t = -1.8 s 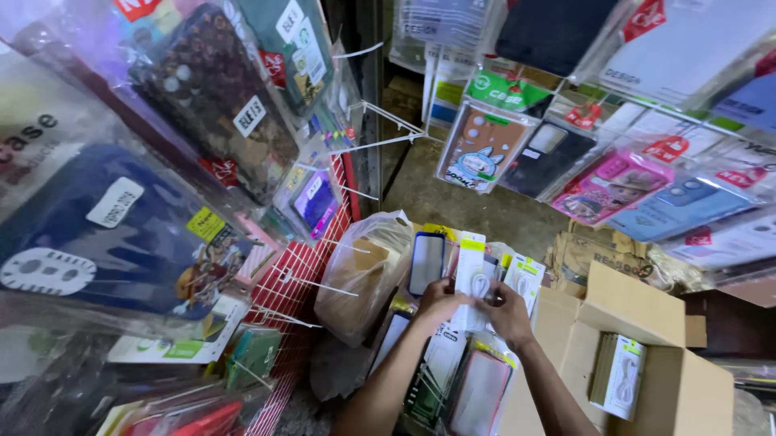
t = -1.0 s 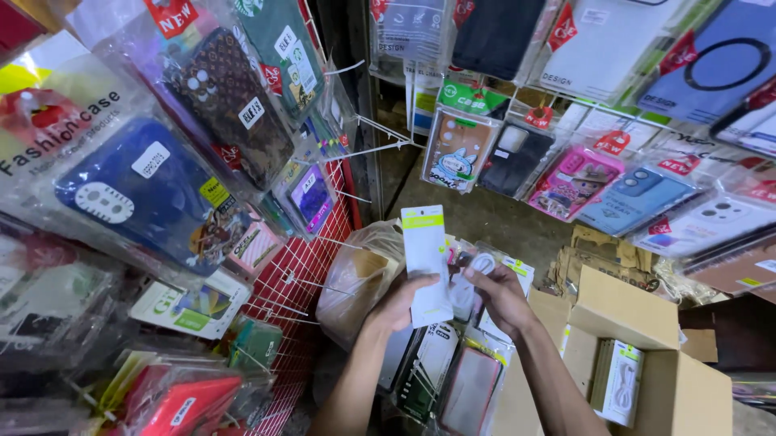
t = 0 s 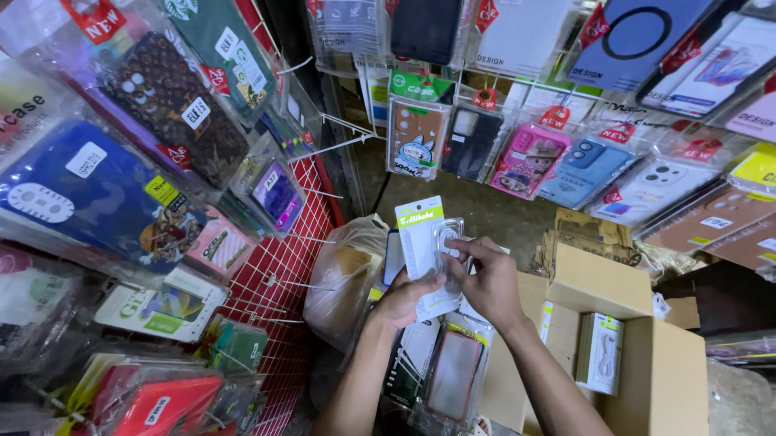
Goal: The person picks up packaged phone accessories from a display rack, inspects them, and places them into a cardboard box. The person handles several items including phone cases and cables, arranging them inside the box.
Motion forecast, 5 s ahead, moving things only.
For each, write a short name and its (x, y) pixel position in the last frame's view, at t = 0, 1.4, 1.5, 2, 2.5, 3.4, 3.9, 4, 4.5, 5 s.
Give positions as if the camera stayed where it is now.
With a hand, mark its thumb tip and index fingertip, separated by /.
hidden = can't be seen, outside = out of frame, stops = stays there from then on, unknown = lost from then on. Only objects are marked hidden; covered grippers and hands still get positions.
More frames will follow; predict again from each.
white cable pack with green Alibaba label: (430, 258) (420, 247) (420, 247) (421, 250) (422, 257) (426, 261) (425, 257) (435, 259) (461, 245) (467, 239)
left hand: (442, 279)/(446, 259) (424, 259)/(433, 242) (424, 259)/(433, 242) (432, 267)/(435, 246) (431, 267)/(436, 253) (433, 268)/(435, 252) (434, 262)/(427, 247) (424, 252)/(425, 250) (434, 265)/(433, 280) (437, 270)/(437, 280)
right hand: (448, 259)/(449, 242) (473, 239)/(464, 238) (472, 239)/(463, 237) (455, 245)/(453, 245) (449, 249)/(446, 240) (460, 254)/(453, 247) (456, 257)/(452, 259) (461, 246)/(452, 247) (492, 204)/(492, 205) (500, 200)/(507, 200)

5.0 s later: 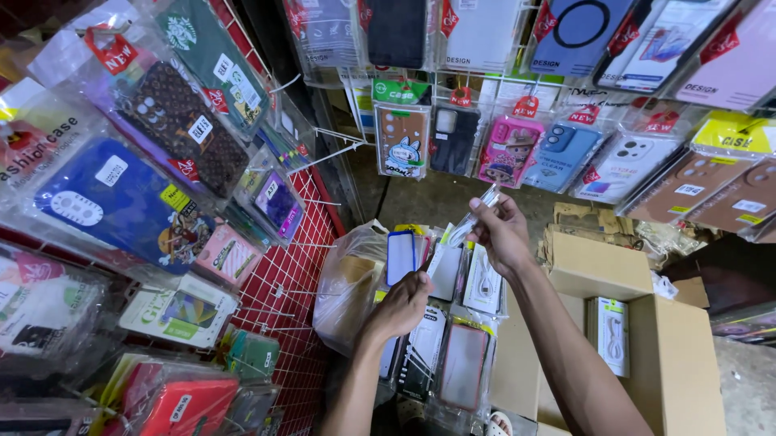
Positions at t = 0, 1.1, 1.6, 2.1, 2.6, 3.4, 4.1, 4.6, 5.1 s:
white cable pack with green Alibaba label: (451, 242) (458, 246) (456, 252) (442, 283) (456, 303) (501, 330) (556, 365) (615, 401) (582, 391)
left hand: (425, 275)/(427, 285) (435, 277)/(440, 290) (434, 274)/(445, 291) (424, 272)/(458, 281) (423, 281)/(475, 303) (475, 294)/(519, 322) (533, 327)/(571, 364) (628, 381)/(632, 389) (596, 371)/(594, 375)
right hand: (476, 202)/(483, 201) (487, 200)/(499, 195) (474, 213)/(481, 211) (458, 234)/(469, 213) (458, 256)/(481, 236) (500, 310)/(524, 297) (569, 354)/(594, 340) (654, 409)/(660, 376) (614, 422)/(608, 408)

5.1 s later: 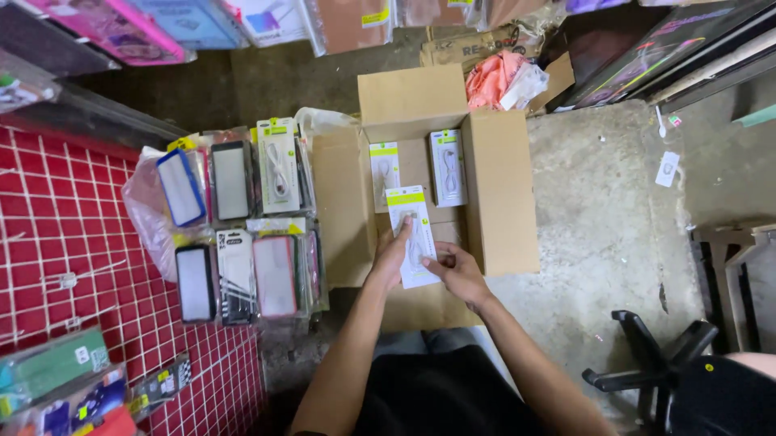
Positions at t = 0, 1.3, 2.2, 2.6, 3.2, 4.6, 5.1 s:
white cable pack with green Alibaba label: (413, 236) (436, 171) (459, 175) (459, 175) hidden hidden hidden
white and green cable pack: (384, 174) (384, 174) (391, 173) (414, 178) (454, 175) (456, 168) (456, 168)
left hand: (409, 219)/(418, 219) (433, 179)/(424, 167) (402, 202)/(396, 200) (420, 207)/(410, 203) (455, 198)/(442, 195) (386, 243)/(381, 231) (275, 266)/(272, 258)
right hand: (424, 263)/(427, 248) (439, 192)/(434, 194) (404, 200)/(406, 197) (425, 210)/(424, 206) (459, 213)/(464, 215) (415, 226)/(403, 223) (327, 236)/(323, 230)

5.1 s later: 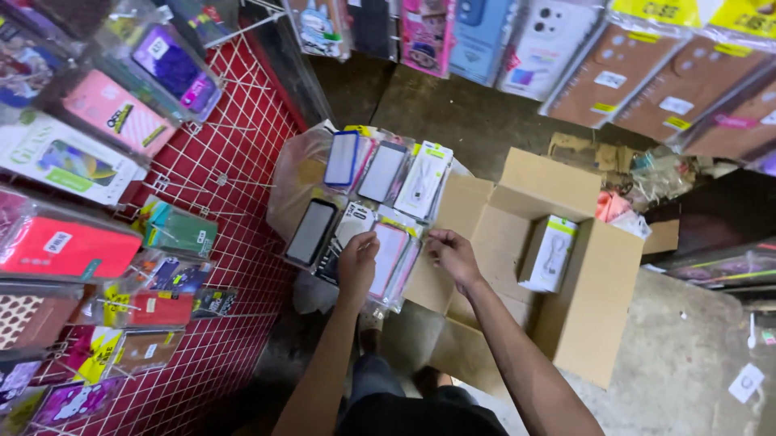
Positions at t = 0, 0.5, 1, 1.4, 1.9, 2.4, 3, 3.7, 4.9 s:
white USB cable blister pack: (424, 180) (424, 175) (422, 164) (425, 164) (424, 165) (396, 151) (318, 157) (303, 154) (301, 157)
left hand: (376, 243)/(375, 235) (373, 196)/(373, 189) (406, 176)/(408, 171) (422, 189)/(416, 181) (422, 181)/(418, 177) (390, 152)/(396, 157) (319, 165)/(341, 148) (300, 135)/(332, 138) (296, 142)/(330, 147)
right hand: (432, 242)/(428, 236) (423, 202)/(443, 198) (418, 192)/(441, 193) (426, 195)/(444, 193) (423, 191)/(436, 188) (409, 164)/(417, 166) (320, 151)/(330, 143) (307, 134)/(334, 109) (327, 115)/(360, 88)

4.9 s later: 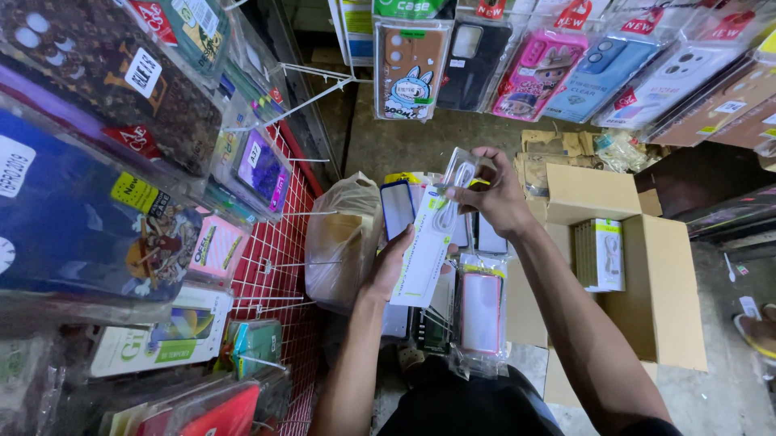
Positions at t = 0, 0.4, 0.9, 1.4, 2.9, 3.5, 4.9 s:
white USB cable blister pack: (428, 242) (436, 245) (439, 247) (440, 247) (461, 239) (558, 237) (634, 244)
left hand: (410, 226)/(440, 221) (413, 228)/(450, 226) (413, 229)/(452, 226) (414, 228)/(451, 221) (435, 218)/(454, 213) (531, 217)/(548, 217) (603, 254)/(598, 236)
right hand: (450, 191)/(473, 154) (454, 178)/(478, 140) (458, 175)/(481, 136) (462, 173)/(485, 136) (459, 248)/(466, 210) (564, 281)/(564, 253) (627, 282)/(620, 278)

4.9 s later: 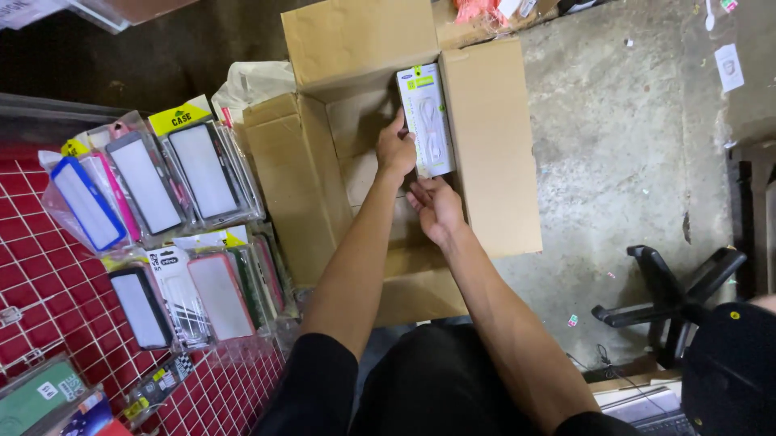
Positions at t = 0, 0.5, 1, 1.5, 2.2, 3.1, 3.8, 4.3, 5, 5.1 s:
black and white Infinix accessory pack: (182, 297) (182, 297) (182, 297) (182, 297) (215, 287) (209, 274) (182, 280) (147, 274) (290, 213) (317, 207)
left hand: (413, 135)/(405, 109) (408, 146)/(391, 119) (390, 173)/(367, 147) (219, 288)/(209, 268) (172, 273)/(164, 257) (178, 293)/(183, 275) (157, 298)/(146, 276) (124, 295)/(102, 267) (259, 230)/(257, 201) (293, 223)/(288, 193)
right hand: (423, 179)/(421, 171) (415, 185)/(413, 180) (396, 218)/(387, 210) (290, 267)/(286, 254) (223, 277)/(236, 249) (167, 303)/(176, 273) (134, 308)/(137, 279) (87, 305)/(87, 276) (272, 257)/(278, 215) (301, 248)/(310, 207)

